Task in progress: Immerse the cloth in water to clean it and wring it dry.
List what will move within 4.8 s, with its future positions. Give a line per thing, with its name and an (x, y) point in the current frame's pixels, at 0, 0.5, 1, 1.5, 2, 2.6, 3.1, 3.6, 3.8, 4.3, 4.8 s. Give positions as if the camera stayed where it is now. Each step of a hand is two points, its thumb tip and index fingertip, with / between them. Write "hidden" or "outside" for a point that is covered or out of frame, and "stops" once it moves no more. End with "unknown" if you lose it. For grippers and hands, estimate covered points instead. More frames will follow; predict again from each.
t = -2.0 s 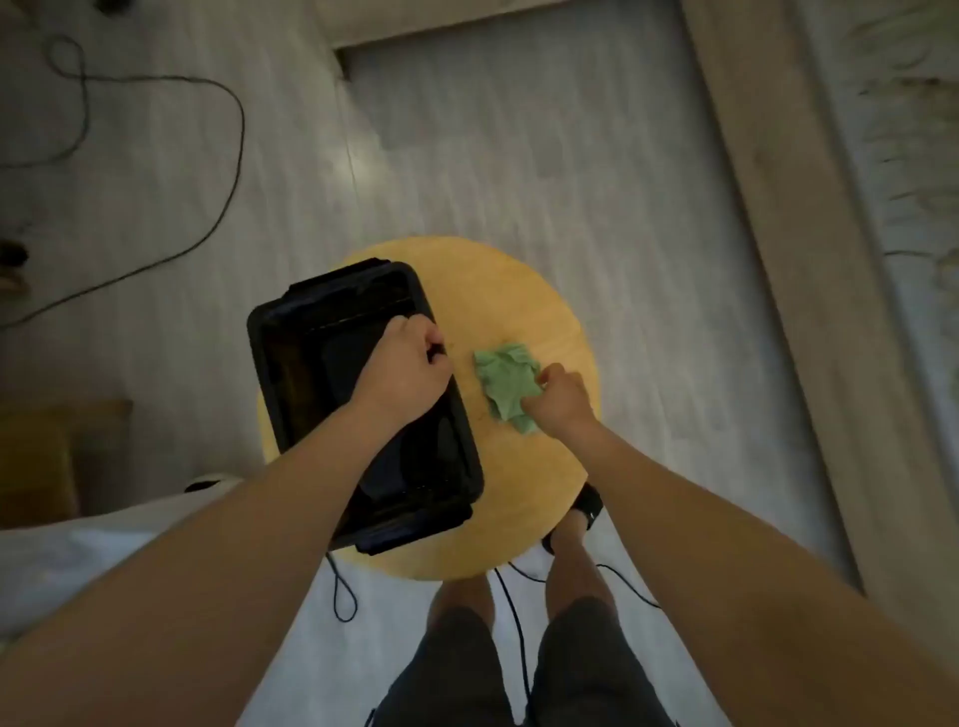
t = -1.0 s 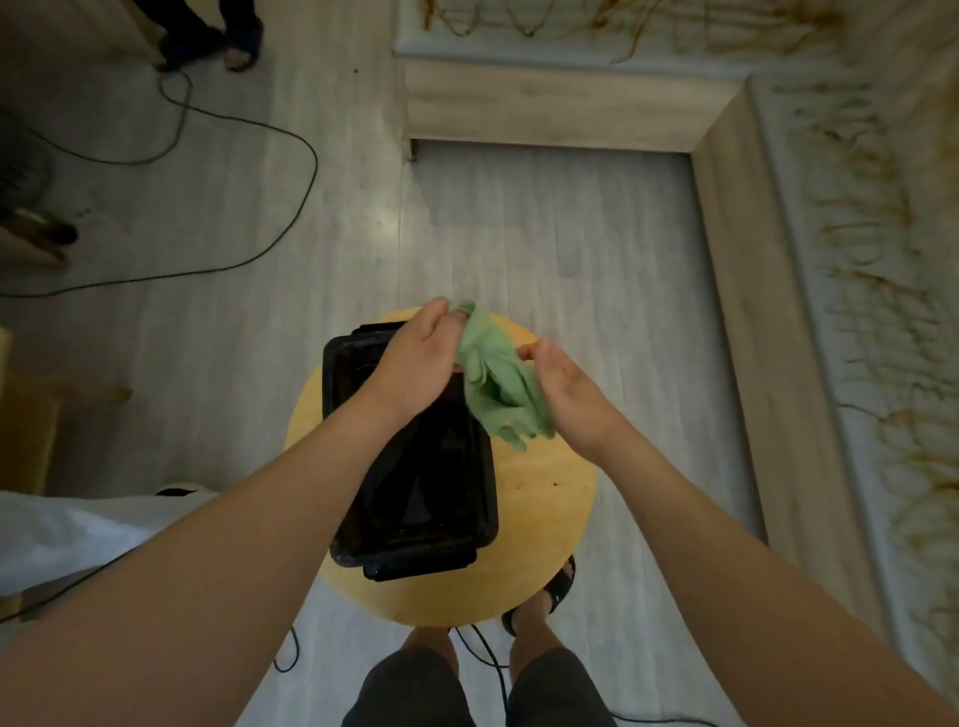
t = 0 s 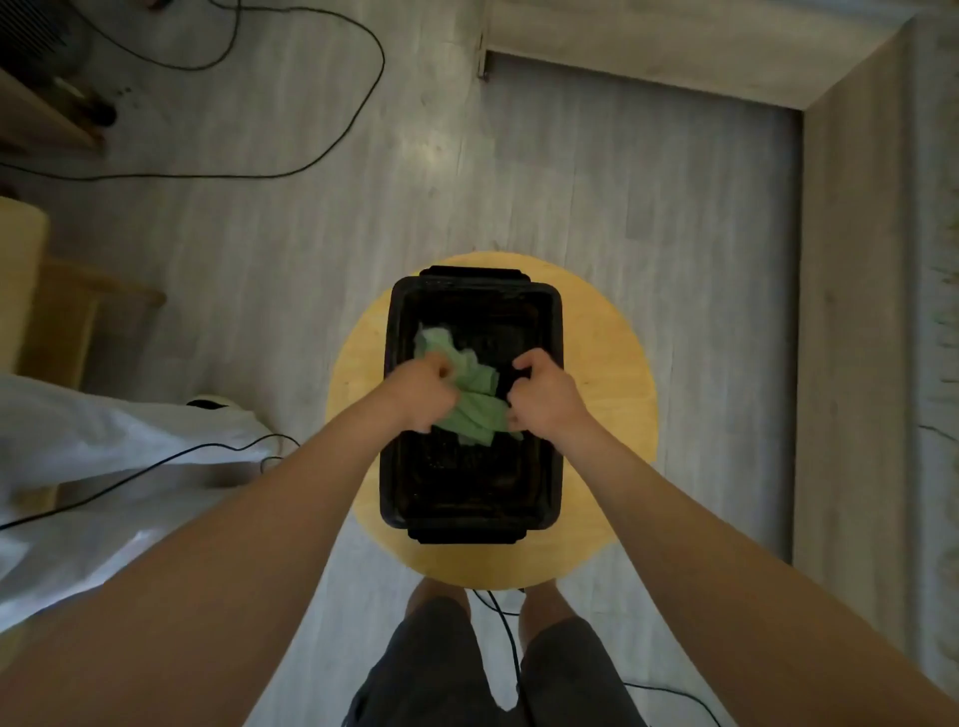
green cloth: (470, 396) (451, 392) (469, 410) (462, 422) (453, 406) (465, 395) (458, 422) (472, 411) (467, 409) (455, 412) (459, 427)
left hand: (448, 390)/(446, 374) (450, 380)/(447, 392) (445, 371)/(466, 393) (460, 388)/(469, 393) (451, 404)/(448, 398) (458, 393)/(444, 389) (450, 375)/(464, 395) (466, 375)/(496, 387) (451, 370)/(486, 380) (447, 394)/(456, 394) (457, 397)/(475, 408)
right hand: (518, 384)/(511, 366) (462, 399)/(452, 410) (493, 362)/(490, 395) (457, 400)/(458, 437) (461, 406)/(454, 417) (481, 386)/(490, 390) (471, 387)/(473, 391) (482, 369)/(461, 386) (478, 368)/(480, 371) (465, 402)/(476, 391) (454, 390)/(457, 423)

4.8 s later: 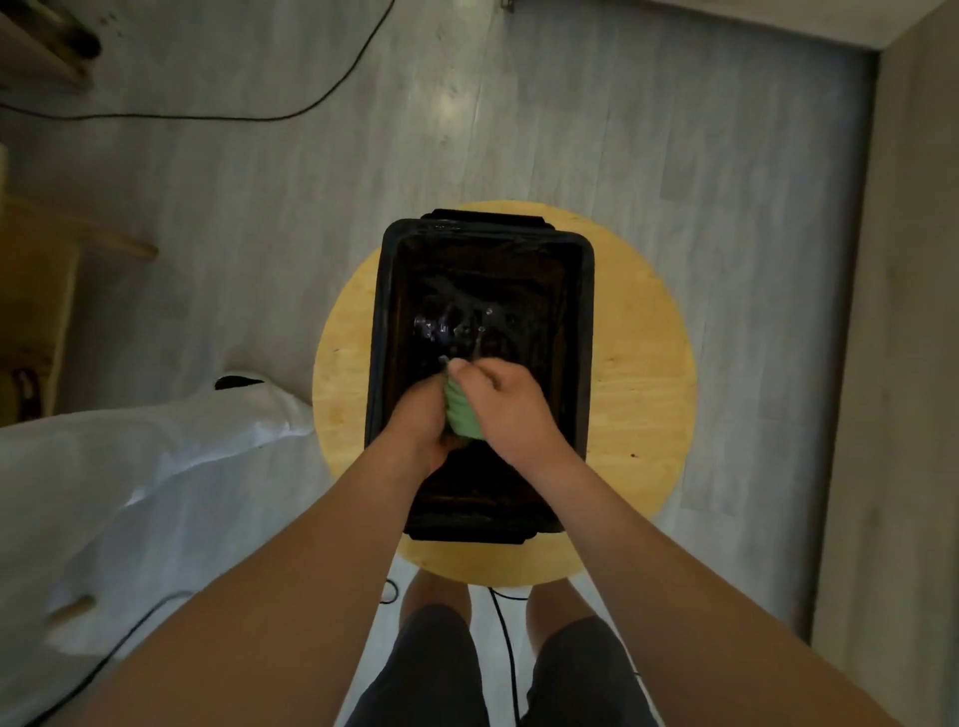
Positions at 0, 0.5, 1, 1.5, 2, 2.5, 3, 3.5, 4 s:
green cloth: (462, 408) (456, 398) (468, 387) (479, 369) (475, 357) (492, 370) (486, 370) (480, 370) (485, 418)
left hand: (461, 371)/(482, 384) (438, 366)/(437, 360) (436, 337)/(478, 357) (457, 327)/(482, 348) (466, 364)/(459, 337) (487, 413)/(491, 404) (474, 402)/(470, 363) (505, 371)/(525, 364) (516, 433)/(516, 415)
right hand: (456, 363)/(458, 404) (457, 368)/(447, 396) (480, 342)/(479, 366) (498, 355)/(517, 328) (491, 394)/(497, 371) (511, 394)/(501, 340) (493, 407)/(498, 376) (475, 388)/(494, 373) (507, 398)/(478, 347)

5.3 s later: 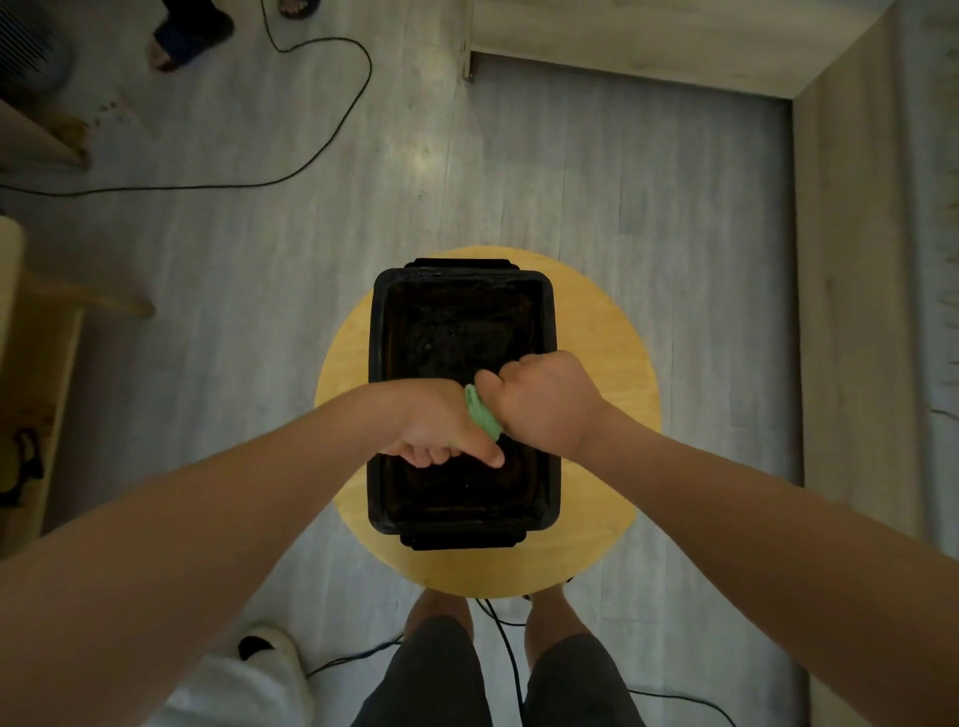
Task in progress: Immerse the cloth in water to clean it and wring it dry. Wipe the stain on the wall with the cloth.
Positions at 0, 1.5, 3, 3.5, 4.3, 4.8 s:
green cloth: (481, 412) outside outside outside outside outside
left hand: (494, 463)/(471, 445) outside outside outside outside outside
right hand: (517, 397)/(513, 392) outside outside outside outside outside

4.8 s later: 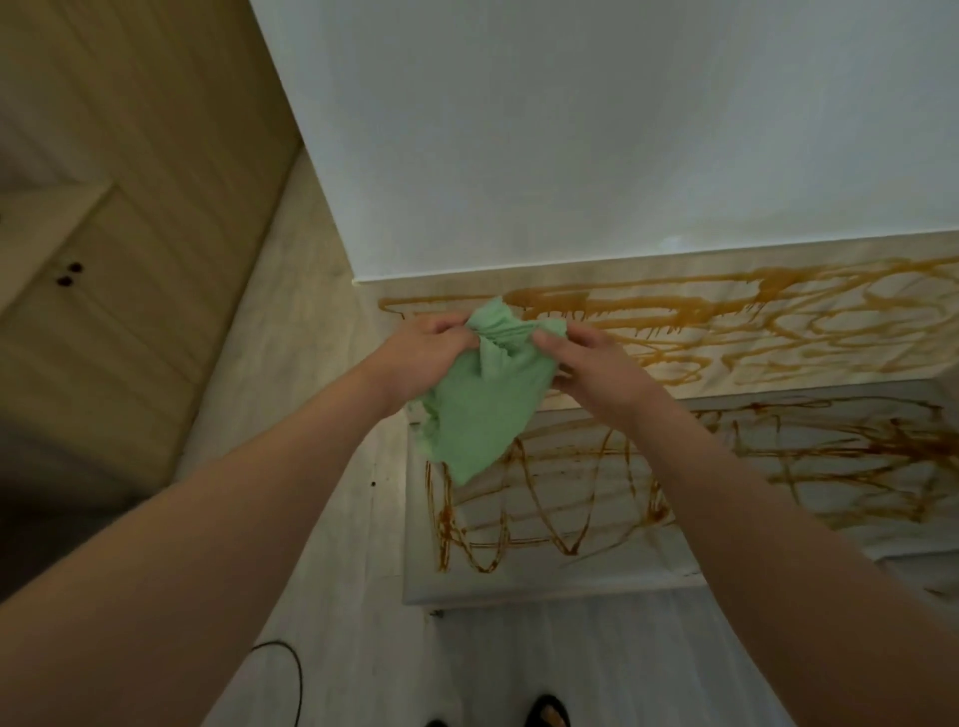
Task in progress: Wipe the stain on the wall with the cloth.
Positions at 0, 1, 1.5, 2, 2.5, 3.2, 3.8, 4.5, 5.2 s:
green cloth: (485, 390) (402, 386) (432, 392) (413, 316) (412, 313) (415, 331) (429, 372) (445, 406) (463, 414)
left hand: (481, 334)/(501, 327) (386, 357)/(354, 336) (395, 371)/(399, 366) (392, 320)/(373, 291) (382, 321)/(380, 295) (404, 337)/(398, 310) (415, 381)/(415, 360) (421, 417)/(438, 404) (440, 420)/(460, 408)
right hand: (531, 337)/(519, 338) (440, 373)/(438, 344) (472, 365)/(470, 350) (427, 336)/(433, 300) (422, 320)/(408, 293) (429, 336)/(420, 315) (445, 379)/(432, 364) (469, 414)/(453, 405) (493, 425)/(483, 414)

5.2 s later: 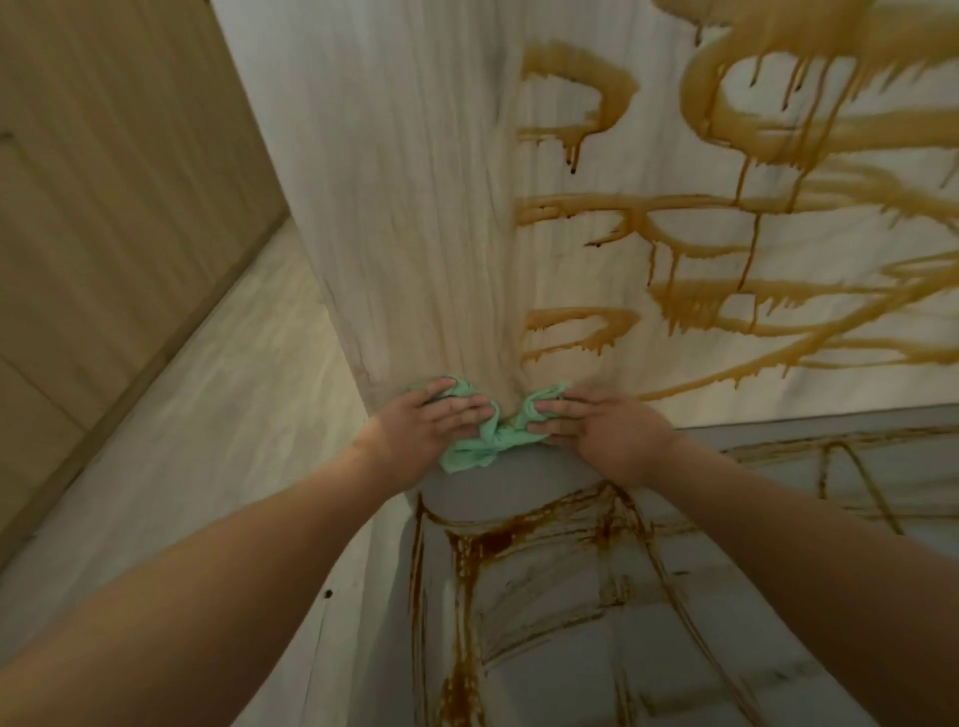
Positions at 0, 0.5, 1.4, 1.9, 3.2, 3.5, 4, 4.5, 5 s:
green cloth: (496, 426) (523, 385) (551, 222) (583, 94) (828, 5) (644, 38) (656, 185) (536, 295) (729, 307)
left hand: (446, 442)/(490, 414) (450, 415)/(486, 373) (437, 251)/(452, 178) (407, 110)/(416, 27) (520, 3)/outside outside (594, 97)/outside (586, 115)/outside (591, 105)/outside
right hand: (569, 446)/(539, 428) (596, 457)/(566, 399) (499, 230)/(613, 217) (527, 157)/(603, 73) (787, 44)/outside (639, 110)/outside (609, 246)/(707, 115) (542, 324)/(530, 246) (726, 307)/(725, 316)

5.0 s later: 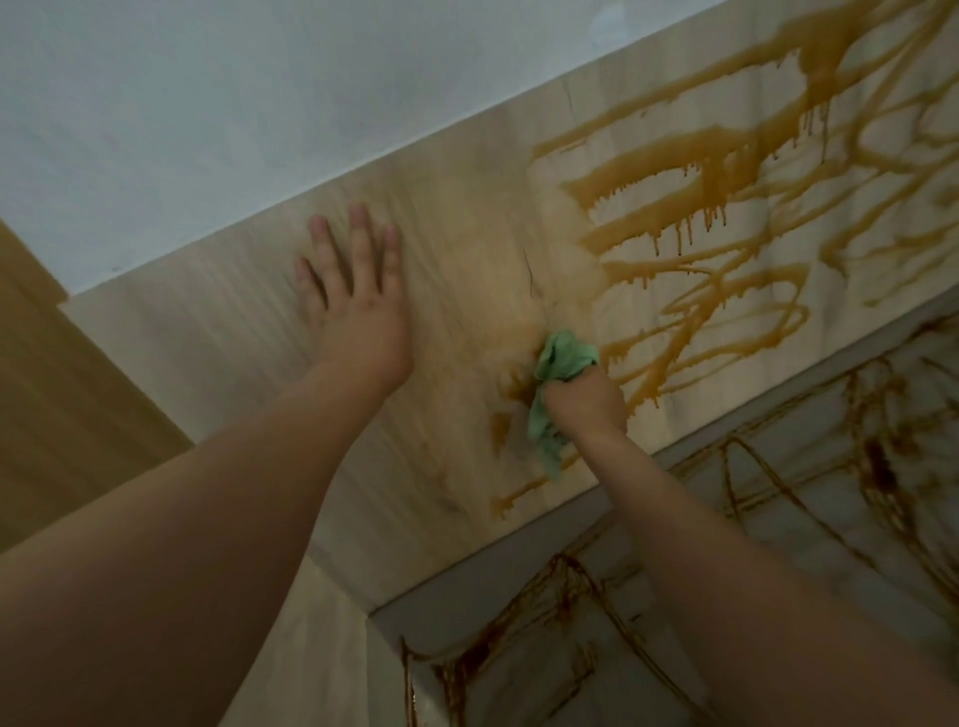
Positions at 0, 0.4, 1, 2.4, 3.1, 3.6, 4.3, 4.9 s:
green cloth: (557, 387) (556, 326) (517, 442) (562, 465) (578, 371) (625, 419) (569, 227) (561, 169)
left hand: (382, 312)/(384, 222) (421, 339)/(386, 229) (440, 325)/(383, 228) (459, 367)/(449, 272) (459, 328)/(456, 253) (492, 211)/(479, 89) (471, 194)/(470, 106) (476, 185)/(470, 106)
right hand: (556, 388)/(558, 394) (514, 331)/(553, 302) (476, 448)/(536, 414) (521, 454)/(578, 438) (573, 361)/(655, 328) (609, 401)/(645, 401) (540, 244)/(586, 144) (550, 206)/(539, 123)

